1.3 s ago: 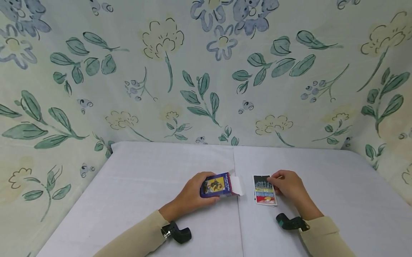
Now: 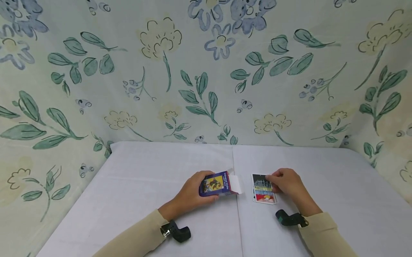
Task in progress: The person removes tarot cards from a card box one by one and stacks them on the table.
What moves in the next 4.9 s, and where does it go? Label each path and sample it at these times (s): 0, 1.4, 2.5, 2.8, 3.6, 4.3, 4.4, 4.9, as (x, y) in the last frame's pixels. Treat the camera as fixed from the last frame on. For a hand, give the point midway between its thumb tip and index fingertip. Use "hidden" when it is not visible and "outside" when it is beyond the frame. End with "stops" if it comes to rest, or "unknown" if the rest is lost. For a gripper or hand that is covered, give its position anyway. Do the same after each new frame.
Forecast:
right hand: (274, 180) (258, 188) (260, 186) (259, 187) (257, 189) (256, 190) (257, 189) (268, 190)

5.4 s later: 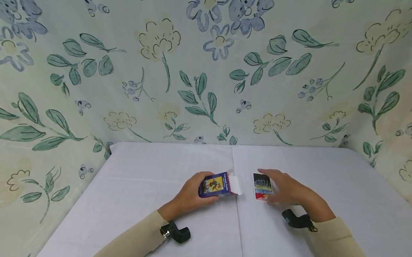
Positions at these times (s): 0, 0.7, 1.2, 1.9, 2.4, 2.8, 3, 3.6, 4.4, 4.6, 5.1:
tarot card with black sky and red figure: (263, 187) (262, 196) stops
dark striped tarot card with white figure: hidden hidden hidden (231, 185) (233, 185) (235, 184) (236, 184) (238, 183) (243, 181) (245, 179) (250, 176)
right hand: (265, 186) (241, 179) (237, 182) (235, 186) (237, 187) (241, 185) (243, 184) (250, 181) (256, 178) (259, 177) (265, 172)

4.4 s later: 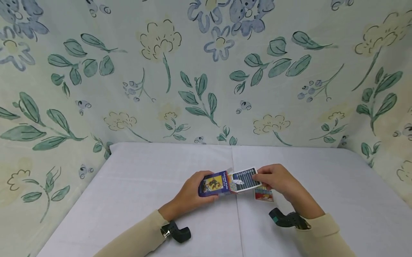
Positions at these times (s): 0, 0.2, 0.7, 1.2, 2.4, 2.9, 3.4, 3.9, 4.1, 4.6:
dark striped tarot card with white figure: (243, 181) (245, 179) (250, 176) (254, 174) (264, 172) (266, 174) (264, 175) (266, 176) (266, 179) (265, 183)
right hand: (256, 178) (259, 177) (265, 172) (269, 169) (275, 167) (275, 168) (276, 172) (276, 174) (275, 176) (274, 180)

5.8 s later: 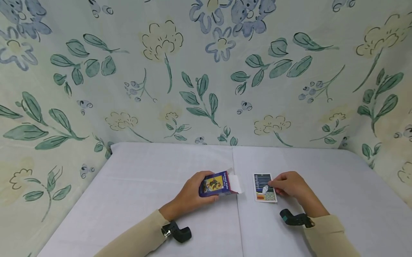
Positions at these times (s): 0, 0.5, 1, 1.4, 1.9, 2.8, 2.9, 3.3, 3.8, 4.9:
right hand: (276, 186) (276, 188) (276, 188) (276, 188) (275, 185) (260, 179) (258, 180) (251, 179) (243, 183) (238, 193)

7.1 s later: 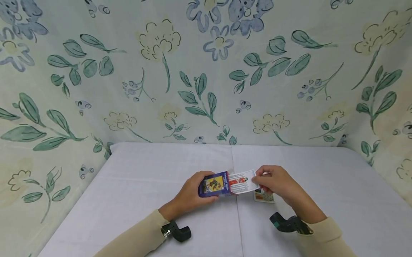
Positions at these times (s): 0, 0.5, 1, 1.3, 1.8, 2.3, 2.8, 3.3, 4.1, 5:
pale tarot card with red-robed figure: (241, 183) (247, 181) (251, 178) (255, 173) (260, 165) (259, 171) (263, 170) (261, 174) (267, 171) (264, 183)
right hand: (257, 181) (261, 177) (267, 173) (272, 171) (277, 167) (276, 167) (278, 163) (277, 167) (280, 168) (276, 178)

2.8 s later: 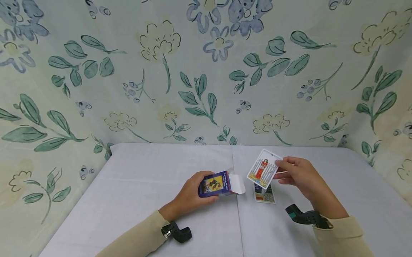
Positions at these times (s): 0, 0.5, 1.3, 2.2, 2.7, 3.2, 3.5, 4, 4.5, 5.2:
pale tarot card with red-robed figure: (264, 168) (262, 173) (268, 170) (265, 181) (264, 184) (263, 186) (263, 188) (263, 188) (260, 194) (260, 194)
right hand: (279, 162) (277, 167) (280, 168) (277, 178) (275, 181) (275, 185) (275, 186) (275, 187) (266, 180) (247, 179)

